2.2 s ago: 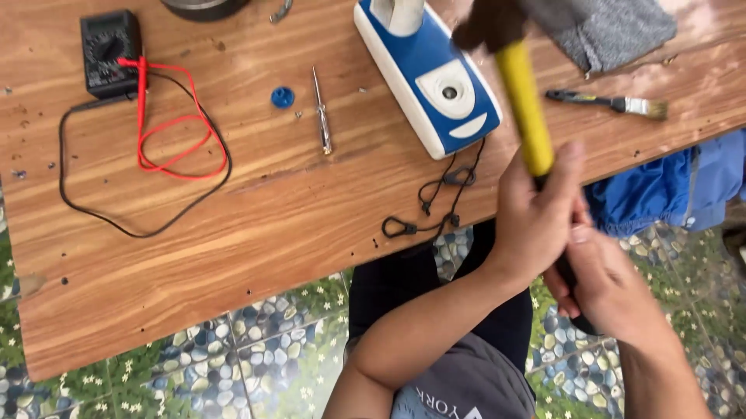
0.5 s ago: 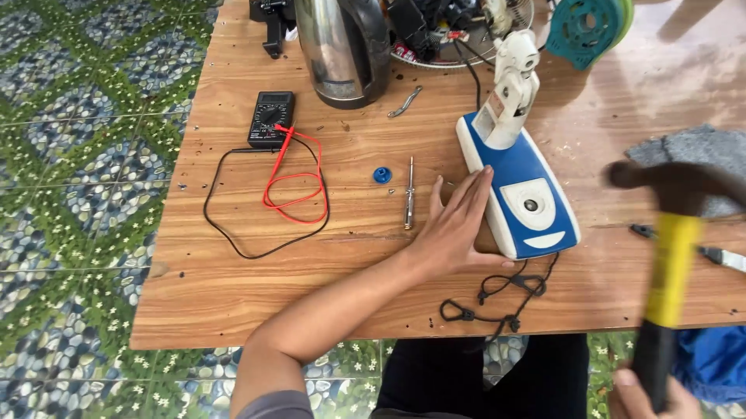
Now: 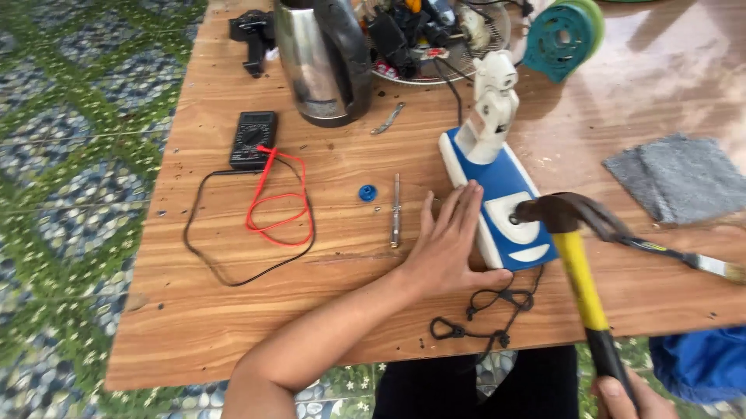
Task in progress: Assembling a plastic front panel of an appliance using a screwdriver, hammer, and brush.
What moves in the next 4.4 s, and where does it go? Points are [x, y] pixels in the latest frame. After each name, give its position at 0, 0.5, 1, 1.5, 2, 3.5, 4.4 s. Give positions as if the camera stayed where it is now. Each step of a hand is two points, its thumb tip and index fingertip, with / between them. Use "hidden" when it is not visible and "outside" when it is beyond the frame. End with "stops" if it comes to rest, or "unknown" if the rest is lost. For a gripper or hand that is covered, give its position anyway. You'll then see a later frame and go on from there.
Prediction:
claw hammer with yellow and black handle: [620, 300] [581, 302] [736, 284] [616, 291] [698, 380] outside hidden
paintbrush with black handle: [682, 256] [682, 256] [682, 256] [682, 256] [682, 256] [682, 256] [593, 175]

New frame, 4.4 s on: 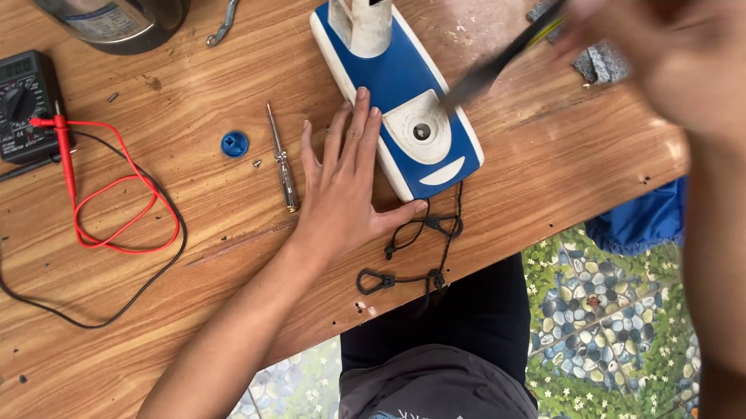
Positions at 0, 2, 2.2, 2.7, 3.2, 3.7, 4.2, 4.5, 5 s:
paintbrush with black handle: [513, 49] [456, 14] [449, 30] [451, 24] [422, 32] [444, 118] [546, 97] [518, 60] [459, 21]
left hand: [429, 206]/[376, 108] [430, 207]/[352, 102] [431, 205]/[353, 101] [435, 207]/[412, 159] [429, 205]/[408, 198] [328, 215]/[321, 136] [343, 212]/[341, 138] [344, 213]/[347, 137] [354, 133]/[336, 99]
right hand: [536, 18]/[523, 20] outside outside outside outside/[465, 19] [472, 38]/[467, 56] [582, 42]/[577, 49] outside outside

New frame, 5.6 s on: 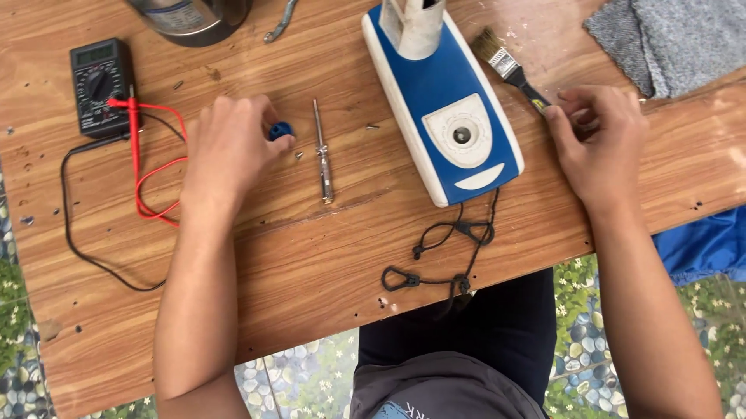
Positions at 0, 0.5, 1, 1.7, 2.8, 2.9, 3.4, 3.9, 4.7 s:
round blue plastic knob: [280, 133] [409, 143] [453, 178] [471, 132] [458, 125] [457, 125] [463, 151] stops
left hand: [288, 143]/[270, 126] [397, 154]/[412, 134] [447, 188]/[458, 157] [435, 165]/[429, 141] [453, 172]/[452, 127] [455, 175]/[453, 125] [450, 169]/[453, 129] [452, 183]/[453, 143] [462, 185]/[455, 138]
right hand: [551, 105]/[564, 105] [573, 102]/[571, 106] [441, 199]/[451, 160] [460, 144]/[475, 120] [466, 136]/[472, 123] [466, 131]/[474, 117] [471, 153]/[495, 154] [471, 151]/[499, 147] [461, 143]/[507, 141]

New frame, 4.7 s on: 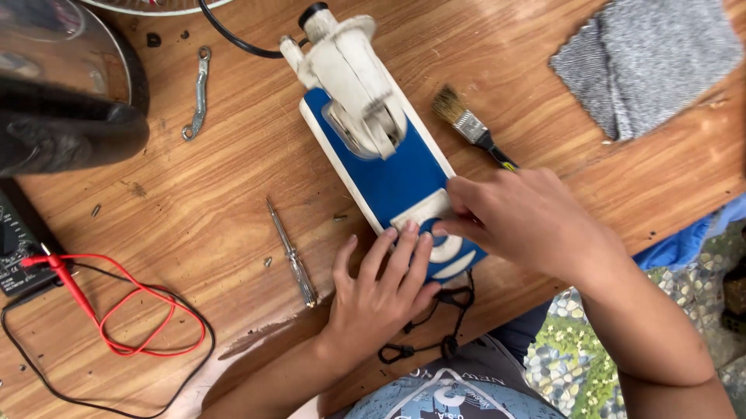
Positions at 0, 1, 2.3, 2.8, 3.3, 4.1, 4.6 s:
claw hammer with yellow and black handle: hidden outside [520, 298] [583, 215] [503, 200] [585, 228] [606, 319]
left hand: [441, 282]/[429, 238] [467, 291]/[448, 253] [465, 310]/[396, 222] [444, 257]/[444, 245] [445, 250]/[436, 243] [438, 258]/[432, 246] [461, 289]/[398, 208]
right hand: [434, 228]/[478, 219] outside [536, 368]/[531, 322] [536, 290]/[542, 248] [485, 273]/[487, 245] [529, 299]/[538, 257] [573, 390]/[580, 359]

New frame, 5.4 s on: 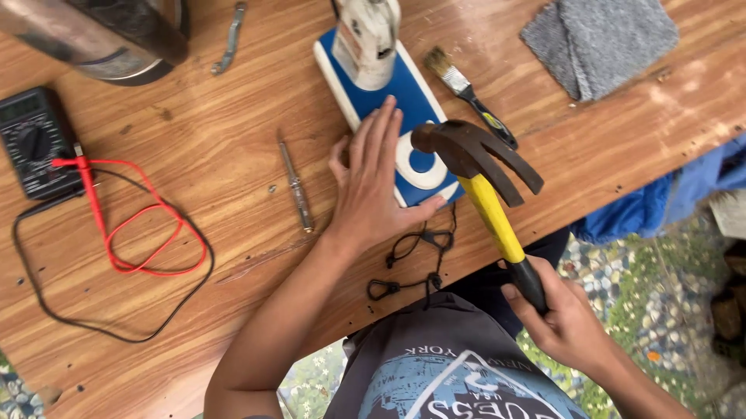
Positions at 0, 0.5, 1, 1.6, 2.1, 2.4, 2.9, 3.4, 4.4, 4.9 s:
claw hammer with yellow and black handle: [501, 230] [493, 253] [491, 248] [499, 241] [515, 245] [546, 202] [694, 12] outside [738, 1] [738, 1]
right hand: [507, 293]/[504, 268] [508, 310]/[501, 283] [503, 311]/[494, 287] [509, 300]/[502, 276] [509, 304]/[502, 279] [534, 275]/[535, 252] [665, 67]/[645, 86] [734, 47]/outside [514, 213]/[551, 189] [490, 240]/[524, 212]

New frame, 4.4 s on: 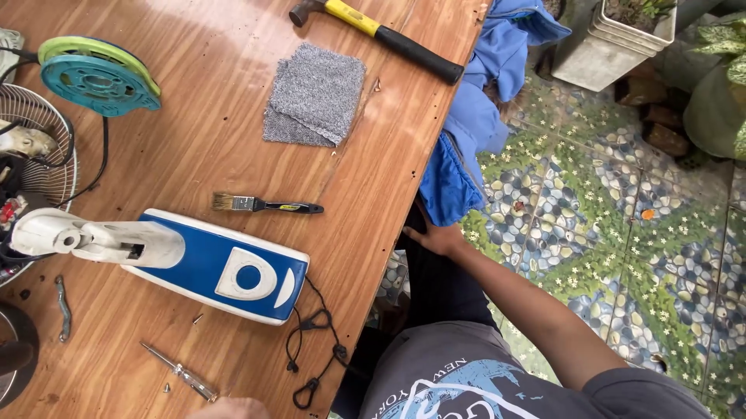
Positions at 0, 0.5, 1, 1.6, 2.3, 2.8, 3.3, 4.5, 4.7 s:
right hand: [399, 228]/[409, 191] [410, 256]/[414, 217] [435, 264]/[431, 245] [401, 331]/[385, 326] [292, 284]/[287, 284] [292, 273]/[283, 273] [355, 227]/[344, 239] [318, 323]/[315, 319] [338, 326]/[350, 341]

